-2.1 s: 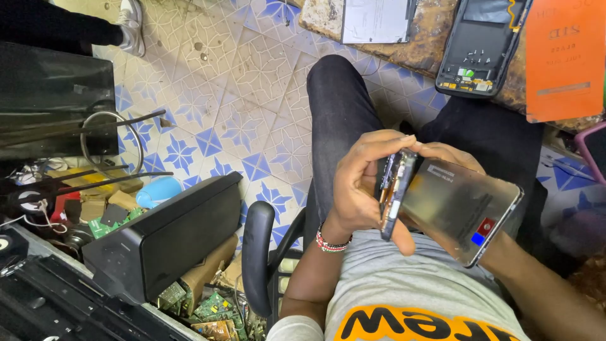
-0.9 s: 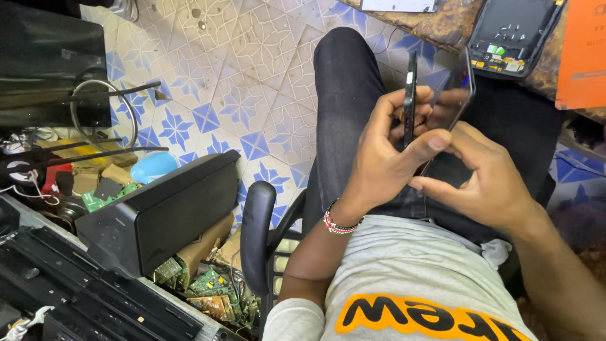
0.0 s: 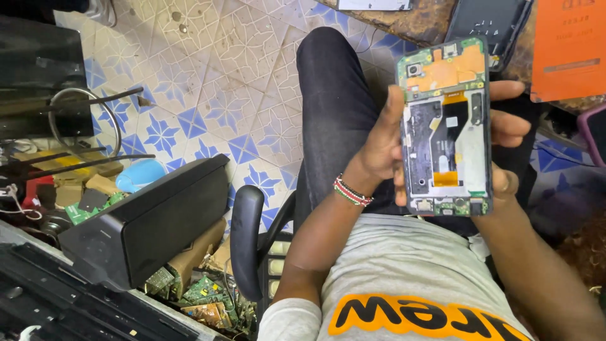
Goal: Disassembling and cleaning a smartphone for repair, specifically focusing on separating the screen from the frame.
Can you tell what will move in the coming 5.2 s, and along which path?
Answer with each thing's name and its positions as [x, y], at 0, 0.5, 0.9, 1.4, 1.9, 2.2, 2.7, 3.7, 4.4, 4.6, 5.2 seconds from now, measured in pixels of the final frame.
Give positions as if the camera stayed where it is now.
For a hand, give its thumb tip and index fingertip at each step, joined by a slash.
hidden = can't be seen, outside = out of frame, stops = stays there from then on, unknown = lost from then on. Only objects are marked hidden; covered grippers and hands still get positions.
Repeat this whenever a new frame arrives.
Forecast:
phone midframe with circuit board: [445, 128] [383, 132] [379, 137] [378, 127] [379, 130] [374, 130] [346, 130] [352, 134] [350, 129] [352, 129] [359, 129]
left hand: [384, 95]/[418, 156] [335, 90]/[426, 98] [339, 76]/[414, 101] [340, 64]/[410, 96] [343, 63]/[413, 98] [340, 61]/[411, 100] [294, 106]/[397, 89] [313, 129]/[412, 102] [307, 107]/[407, 96] [309, 105]/[408, 94] [319, 105]/[414, 94]
right hand: [487, 170]/[447, 117] [447, 190]/[438, 175] [437, 187]/[419, 174] [421, 177]/[407, 158] [433, 189]/[409, 171] [423, 187]/[409, 172] [543, 182]/[507, 214] [535, 143]/[503, 202] [409, 182]/[420, 164] [401, 186]/[411, 170] [401, 176]/[412, 172]

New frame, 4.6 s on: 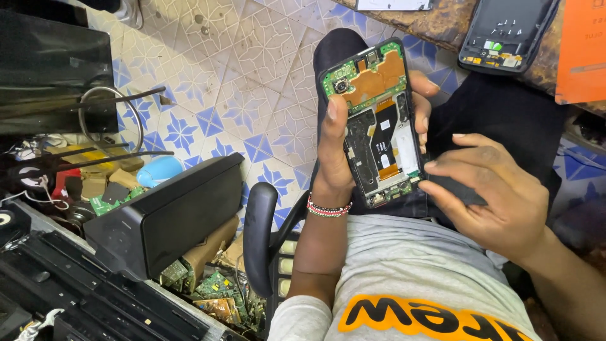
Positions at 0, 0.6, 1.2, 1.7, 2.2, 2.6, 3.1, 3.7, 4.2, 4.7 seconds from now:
phone midframe with circuit board: [373, 125] [380, 125] [395, 123] [422, 96] [447, 105] [444, 116] [438, 119] [436, 108] [443, 115] [438, 113]
phone screen with orange flex cable: hidden hidden hidden hidden hidden hidden [454, 88] [453, 84] [466, 110] [477, 119]
left hand: [332, 101]/[431, 92] [342, 101]/[438, 91] [352, 84]/[456, 68] [453, 144]/[429, 52] [449, 168]/[467, 69] [447, 172]/[469, 66] [443, 177]/[477, 80] [446, 155]/[461, 66] [447, 164]/[476, 68] [444, 157]/[460, 61]
right hand: [420, 185]/[431, 169] [421, 176]/[432, 171] [451, 178]/[415, 146] [448, 187]/[444, 121] [426, 191]/[437, 120] [420, 193]/[441, 116] [418, 198]/[448, 132] [435, 176]/[445, 105] [474, 129]/[458, 131] [460, 163]/[451, 109]

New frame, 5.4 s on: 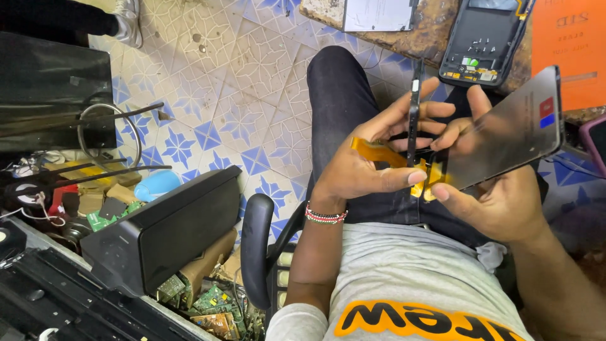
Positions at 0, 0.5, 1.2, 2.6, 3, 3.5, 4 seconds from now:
phone midframe with circuit board: [414, 121] [421, 121] [457, 113] [527, 95] [483, 106] [432, 105] [431, 125]
phone screen with orange flex cable: [497, 133] [454, 121] [476, 122] hidden hidden [526, 103] [537, 112]
left hand: [424, 175]/[433, 83] [425, 171]/[417, 89] [443, 154]/[426, 77] [459, 191]/[458, 164] [464, 196]/[455, 130] [434, 191]/[425, 106] [432, 207]/[428, 113]
right hand: [435, 188]/[478, 90] [424, 187]/[440, 96] [441, 177]/[443, 100] [513, 156]/[501, 78] [456, 175]/[466, 115] [488, 165]/[476, 100] [492, 188]/[505, 77]

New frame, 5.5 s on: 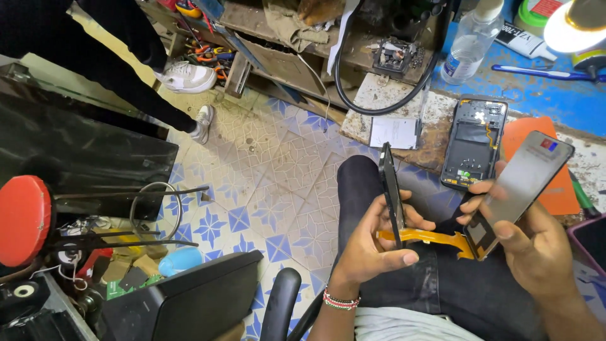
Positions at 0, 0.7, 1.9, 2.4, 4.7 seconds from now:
phone midframe with circuit board: [392, 196] [416, 201] [383, 181] [380, 181] [346, 195]
phone screen with orange flex cable: [516, 192] [527, 189] [506, 173] [491, 170] [550, 148]
left hand: [415, 253]/[409, 197] [432, 253]/[417, 206] [387, 219]/[401, 188] [388, 221]/[397, 185] [322, 215]/[382, 186]
right hand: [498, 219]/[490, 173] [501, 222]/[498, 179] [535, 181]/[483, 160] [500, 198]/[478, 164] [551, 163]/[557, 149]

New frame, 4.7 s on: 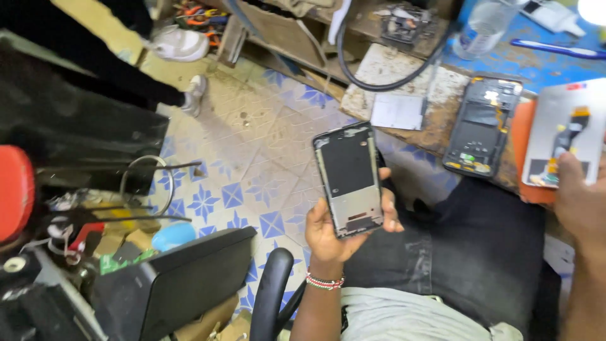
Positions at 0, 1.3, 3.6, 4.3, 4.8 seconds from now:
phone midframe with circuit board: [348, 180] [360, 215] [356, 211] [369, 219] [382, 217]
phone screen with orange flex cable: [568, 134] [538, 145] stops
thin metal pry tool: [432, 83] [433, 82] [444, 78] [443, 182] [445, 181]
left hand: [322, 201]/[387, 172] [333, 210]/[387, 191] [363, 208]/[381, 194] [369, 232]/[405, 191] [374, 231]/[429, 195]
right hand: [567, 152]/[575, 136] [459, 91]/[423, 84] [457, 97]/[448, 89] [456, 196]/[438, 212] [465, 203]/[445, 224]

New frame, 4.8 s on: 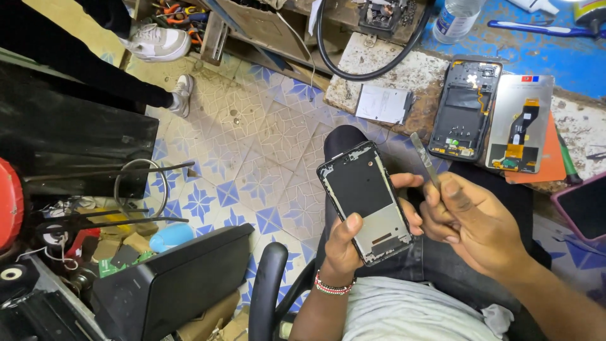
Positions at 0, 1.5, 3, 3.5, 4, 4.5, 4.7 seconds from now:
phone midframe with circuit board: [365, 203] [403, 99] stops
thin metal pry tool: [426, 163] [436, 205] [432, 163] [340, 152] [353, 204] [388, 184] hidden
tan cleaning cloth: outside outside [270, 85] [349, 147] [278, 160] [360, 183] [373, 181]
left hand: [358, 218]/[414, 179] [304, 48]/[306, 77] [225, 97]/[255, 68] [363, 177]/[354, 145] [266, 155]/[260, 140] [325, 185]/[349, 166] [373, 197]/[374, 177]
right hand: [449, 184]/[431, 207] [420, 214]/[400, 217] [457, 185]/[428, 183] [361, 170]/[353, 172] [374, 229]/[372, 231] [407, 192]/[400, 226] [386, 198]/[398, 221]

